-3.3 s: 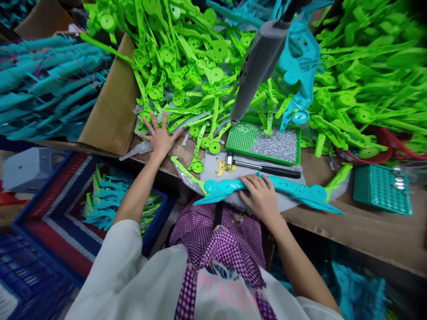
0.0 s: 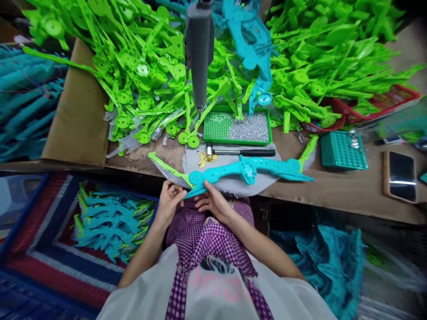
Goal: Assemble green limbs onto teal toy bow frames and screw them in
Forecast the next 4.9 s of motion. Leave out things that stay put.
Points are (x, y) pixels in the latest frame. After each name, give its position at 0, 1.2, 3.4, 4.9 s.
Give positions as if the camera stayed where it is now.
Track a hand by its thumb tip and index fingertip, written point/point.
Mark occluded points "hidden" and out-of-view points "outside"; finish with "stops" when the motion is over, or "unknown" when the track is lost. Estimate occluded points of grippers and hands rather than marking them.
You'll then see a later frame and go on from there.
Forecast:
teal toy bow with green limbs: (246, 168) (235, 163) (228, 178) (231, 166)
left hand: (186, 190)/(177, 183) (147, 132)/(163, 142) (267, 190)/(261, 162) (213, 172)/(211, 162)
right hand: (203, 179)/(197, 192) (310, 161)/(314, 161) (352, 171)/(335, 173) (279, 178)/(284, 162)

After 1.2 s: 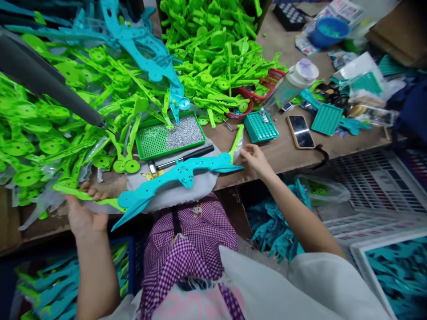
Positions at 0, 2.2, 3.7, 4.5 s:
teal toy bow with green limbs: (183, 172) (186, 188) (183, 176) (182, 176)
left hand: (58, 185)/(88, 188) (205, 194)/(193, 169) (164, 191)/(160, 181) (164, 190)/(162, 180)
right hand: (238, 148)/(243, 146) (260, 149)/(254, 153) (221, 173)/(221, 156) (230, 171)/(227, 155)

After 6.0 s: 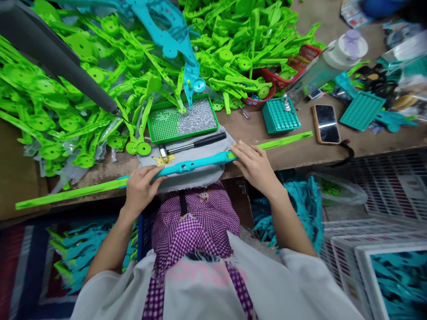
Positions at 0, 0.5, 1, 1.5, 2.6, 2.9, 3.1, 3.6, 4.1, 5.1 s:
teal toy bow with green limbs: (188, 165) (186, 166) (181, 172) (186, 171) (190, 165) (183, 163) (179, 163) (186, 159) (179, 163) (180, 161)
left hand: (163, 177)/(162, 167) (164, 177)/(163, 167) (125, 193)/(119, 177) (127, 189)/(128, 179) (134, 176)/(139, 176) (113, 183)/(108, 177) (150, 164)/(149, 156) (194, 164)/(193, 155) (189, 164)/(192, 154) (185, 165)/(194, 156)
right hand: (234, 162)/(227, 147) (191, 122)/(183, 117) (182, 176)/(179, 166) (183, 176)/(179, 165) (203, 163)/(202, 151) (196, 161)/(194, 151) (192, 160)/(188, 150) (228, 139)/(225, 136) (247, 112)/(247, 112) (284, 111)/(271, 112)

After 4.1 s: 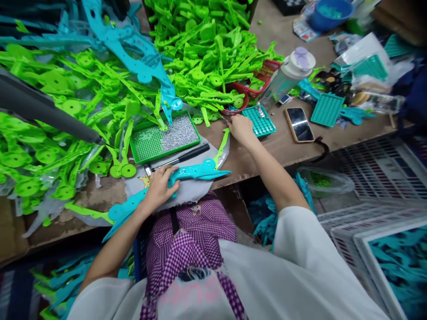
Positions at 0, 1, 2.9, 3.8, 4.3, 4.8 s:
teal toy bow with green limbs: (167, 180) (164, 181) (172, 182) (168, 190) (171, 187) (178, 177)
small hammer with black handle: (178, 159) (178, 159) (178, 159) (173, 164) (212, 152) (288, 149)
left hand: (177, 180)/(178, 170) (172, 183)/(178, 174) (177, 183)/(181, 172) (150, 210)/(147, 190) (146, 204)/(145, 192) (157, 194)/(155, 182)
right hand: (227, 123)/(227, 122) (255, 122)/(245, 123) (208, 186)/(210, 186) (188, 161)/(186, 156) (228, 160)/(226, 153) (290, 162)/(294, 161)

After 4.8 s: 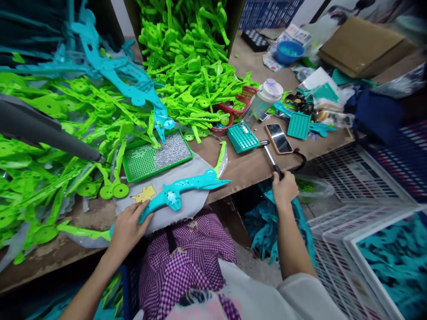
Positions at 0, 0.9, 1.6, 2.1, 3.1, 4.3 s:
teal toy bow with green limbs: (172, 194) (172, 194) (166, 195) (162, 195) (165, 206) (164, 199)
left hand: (151, 214)/(148, 201) (157, 173)/(157, 174) (152, 209)/(150, 198) (176, 198)/(170, 182) (165, 220)/(165, 209) (79, 246)/(59, 242)
right hand: (275, 173)/(279, 171) (190, 161)/(191, 149) (192, 192)/(193, 177) (213, 163)/(214, 168) (232, 167)/(225, 162) (176, 197)/(172, 191)

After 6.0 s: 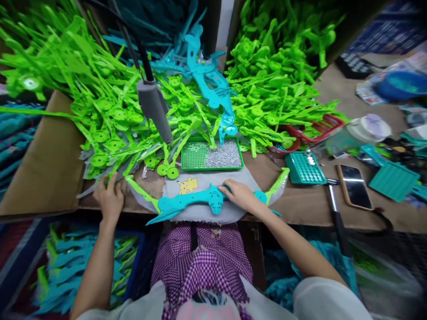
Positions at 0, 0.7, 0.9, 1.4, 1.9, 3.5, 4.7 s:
left hand: (121, 183)/(119, 177) (122, 175)/(119, 168) (116, 183)/(108, 174) (183, 202)/(183, 188) (184, 202)/(185, 189) (178, 194)/(179, 189) (149, 188)/(154, 183)
right hand: (219, 187)/(222, 190) outside (266, 118)/(265, 109) (276, 183)/(280, 179) (273, 182)/(278, 180) (286, 204)/(298, 219) (288, 195)/(289, 198)

